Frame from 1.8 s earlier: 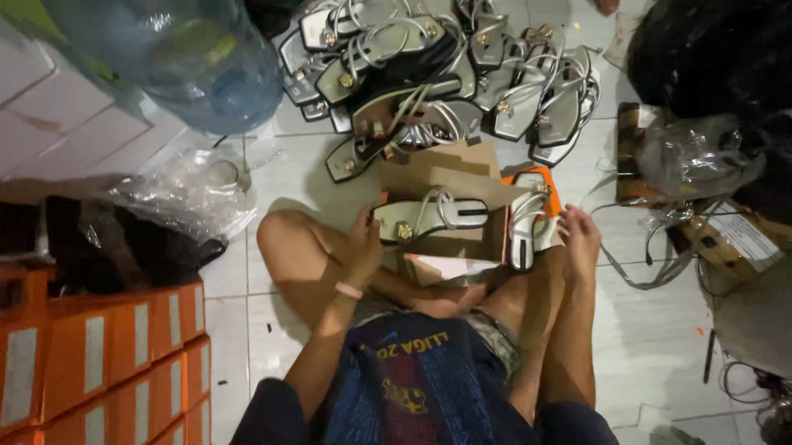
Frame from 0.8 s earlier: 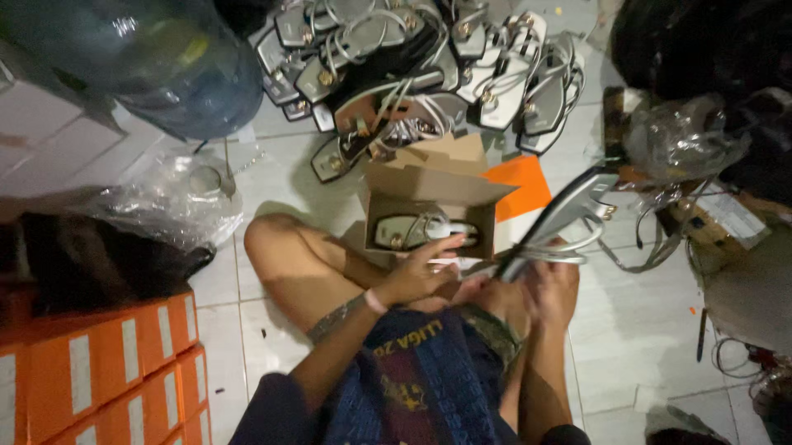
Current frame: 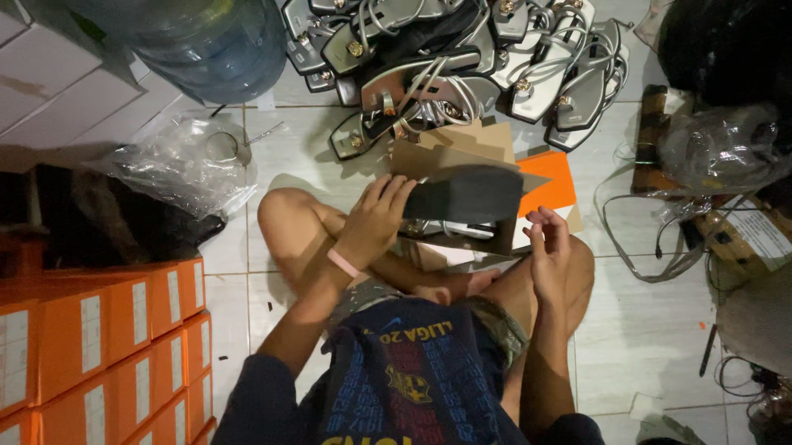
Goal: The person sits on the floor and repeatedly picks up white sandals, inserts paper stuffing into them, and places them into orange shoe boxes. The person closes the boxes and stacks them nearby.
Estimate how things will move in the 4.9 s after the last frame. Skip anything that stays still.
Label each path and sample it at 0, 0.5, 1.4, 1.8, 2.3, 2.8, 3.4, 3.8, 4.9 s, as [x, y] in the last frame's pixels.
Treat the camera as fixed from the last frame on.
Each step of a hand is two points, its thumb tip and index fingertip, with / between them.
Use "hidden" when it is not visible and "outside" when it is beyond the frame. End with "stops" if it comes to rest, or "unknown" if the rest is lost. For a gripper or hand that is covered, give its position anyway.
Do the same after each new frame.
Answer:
white strappy sandal: [458, 197] [461, 207] [464, 213] [461, 212] [451, 213] [451, 213] [451, 213] [451, 213] hidden
left hand: [395, 219]/[410, 181] [411, 216]/[426, 184] [416, 220]/[423, 195] [412, 221]/[421, 193] [395, 233]/[388, 208] [408, 232]/[392, 215] [406, 231]/[391, 214] [407, 231]/[393, 215] [404, 239]/[403, 217]
right hand: [531, 227]/[539, 209] [503, 226]/[511, 206] [501, 239]/[508, 219] [507, 235]/[513, 214] [499, 248]/[508, 208] [490, 239]/[509, 209] [442, 253]/[440, 240] [443, 247]/[443, 242] [469, 262]/[453, 223]

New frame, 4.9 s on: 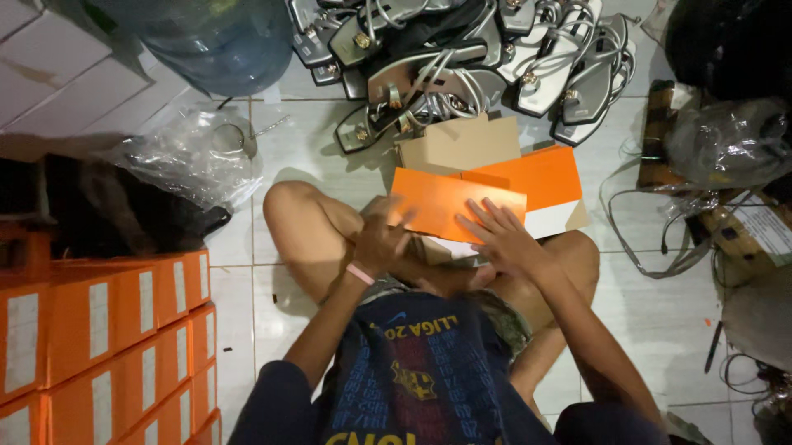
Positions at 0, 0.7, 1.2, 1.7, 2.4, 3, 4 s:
orange shoe box: [455, 208] [455, 209] [453, 210] [443, 209] [388, 247] [258, 444] [227, 421]
orange shoe box: [535, 184] [535, 184] [535, 184] [535, 184] [535, 184] [535, 184] [492, 200]
left hand: [409, 231]/[409, 208] [419, 243]/[430, 229] [437, 254]/[432, 245] [444, 254]/[441, 240] [413, 257]/[432, 202] [267, 434]/[279, 385] [482, 257]/[485, 253]
right hand: [474, 254]/[459, 215] [482, 268]/[464, 230] [458, 259]/[461, 253] [462, 247]/[464, 236] [526, 187]/[528, 181] [489, 208]/[490, 204] [489, 272]/[489, 256]

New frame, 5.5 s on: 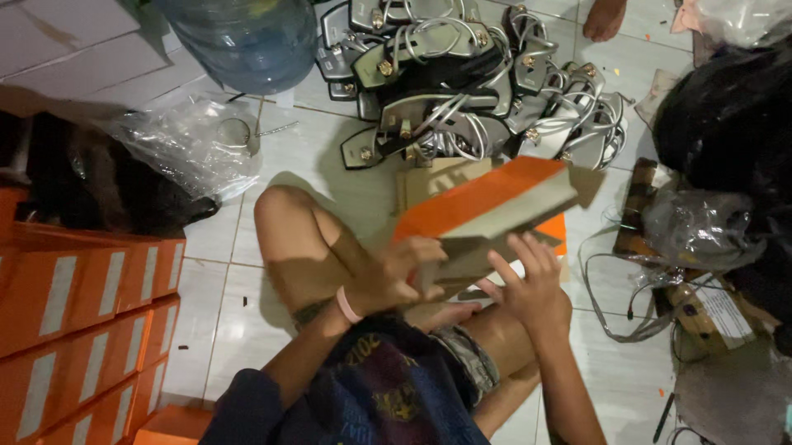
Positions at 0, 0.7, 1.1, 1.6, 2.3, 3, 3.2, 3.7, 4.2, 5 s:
orange shoe box: [489, 220] [478, 246] [481, 254] [475, 263] [472, 266] [487, 241] [480, 251] stops
white strappy sandal: [348, 61] [348, 61] [348, 61] [348, 61] [348, 61] [348, 61] [348, 61] [348, 61] [364, 50] [376, 20]
left hand: [438, 292]/[437, 255] [418, 257]/[386, 213] [426, 244]/[416, 207] [435, 246]/[450, 229] [440, 259]/[427, 249] [385, 187]/[400, 183] [384, 144]/[396, 148] [395, 21]/[371, 5] [382, 33]/[369, 45] [385, 11]/[364, 5]
right hand: [480, 277]/[492, 252] [493, 285]/[510, 280] [465, 270]/[494, 274] [515, 275]/[532, 276] [520, 278]/[536, 266] [520, 303]/[559, 299] [511, 313]/[546, 298] [532, 260]/[555, 250] [533, 264]/[551, 256] [543, 264]/[555, 258]

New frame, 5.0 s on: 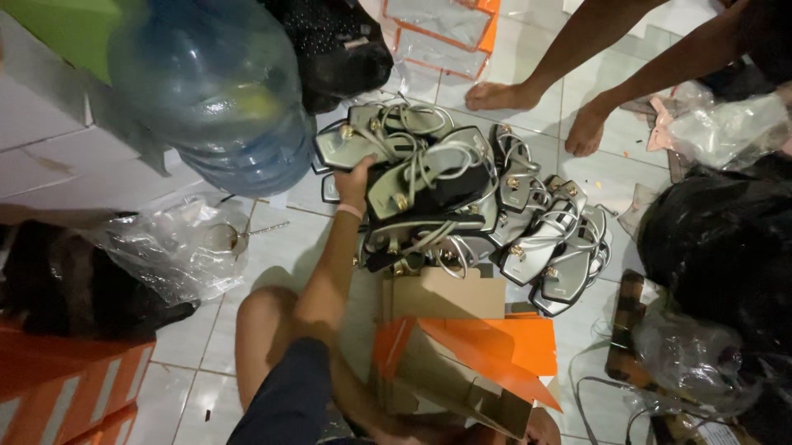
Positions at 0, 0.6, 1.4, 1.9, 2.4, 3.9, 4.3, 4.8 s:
white strappy sandal: [369, 146] [260, 174] [291, 318] [176, 322] [255, 339] [396, 383] [411, 389] [405, 388]
white strappy sandal: [427, 172] [363, 202] [410, 350] [462, 353] [509, 377] [586, 391] [549, 395] [549, 395]
left hand: [375, 146]/[357, 137] [233, 190]/[232, 176] [255, 353]/[250, 324] [109, 354]/[117, 345] [206, 344]/[233, 324] [384, 369]/[417, 370] [394, 373]/[434, 386] [388, 414]/[378, 390]
right hand: [529, 393]/[542, 388] [513, 403]/[521, 401] [452, 396]/[459, 363] [537, 387]/[526, 368] [609, 377]/[595, 347] [649, 429]/[652, 425] [595, 421]/[606, 415] [422, 420]/[413, 415]

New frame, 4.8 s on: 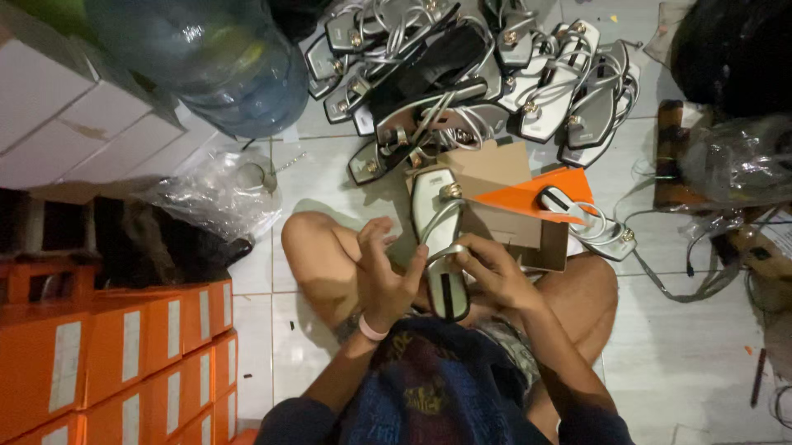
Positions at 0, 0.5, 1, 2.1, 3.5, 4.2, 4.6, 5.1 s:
white strappy sandal: [441, 244] [443, 259] [439, 266] [478, 317] [453, 319] [439, 299] [434, 313] [435, 304]
left hand: [423, 251]/[409, 233] [421, 266]/[418, 259] [442, 299]/[430, 272] [457, 337]/[445, 325] [461, 322]/[453, 316] [469, 322]/[455, 314] [444, 316]/[446, 310] [441, 320]/[444, 312]
right hand: [458, 255]/[451, 257] [456, 278]/[453, 277] [454, 301]/[446, 287] [486, 343]/[478, 331] [481, 337]/[481, 322] [486, 334]/[482, 315] [494, 338]/[499, 315] [476, 340]/[477, 327]

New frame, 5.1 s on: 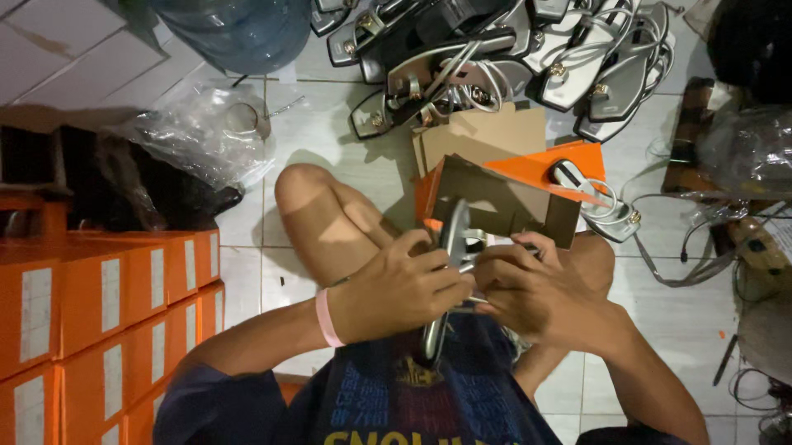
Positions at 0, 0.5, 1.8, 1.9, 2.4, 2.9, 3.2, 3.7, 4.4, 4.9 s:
white strappy sandal: [445, 279] [462, 238] [471, 233] [470, 232] [460, 238] [463, 299] [500, 281] [490, 288] [465, 298] [446, 268]
left hand: [453, 299]/[457, 291] [443, 229]/[446, 215] [435, 236]/[437, 220] [435, 239]/[435, 227] [445, 245]/[448, 225] [455, 274]/[448, 268] [440, 291]/[444, 278] [461, 302]/[444, 293] [458, 300]/[446, 292] [468, 302]/[459, 290]
right hand: [484, 318]/[485, 305] [483, 265]/[480, 245] [485, 241]/[479, 231] [484, 242]/[478, 233] [463, 260]/[462, 240] [471, 285]/[461, 267] [506, 315]/[506, 301] [498, 323]/[495, 308] [503, 326]/[481, 308] [486, 313]/[485, 297]

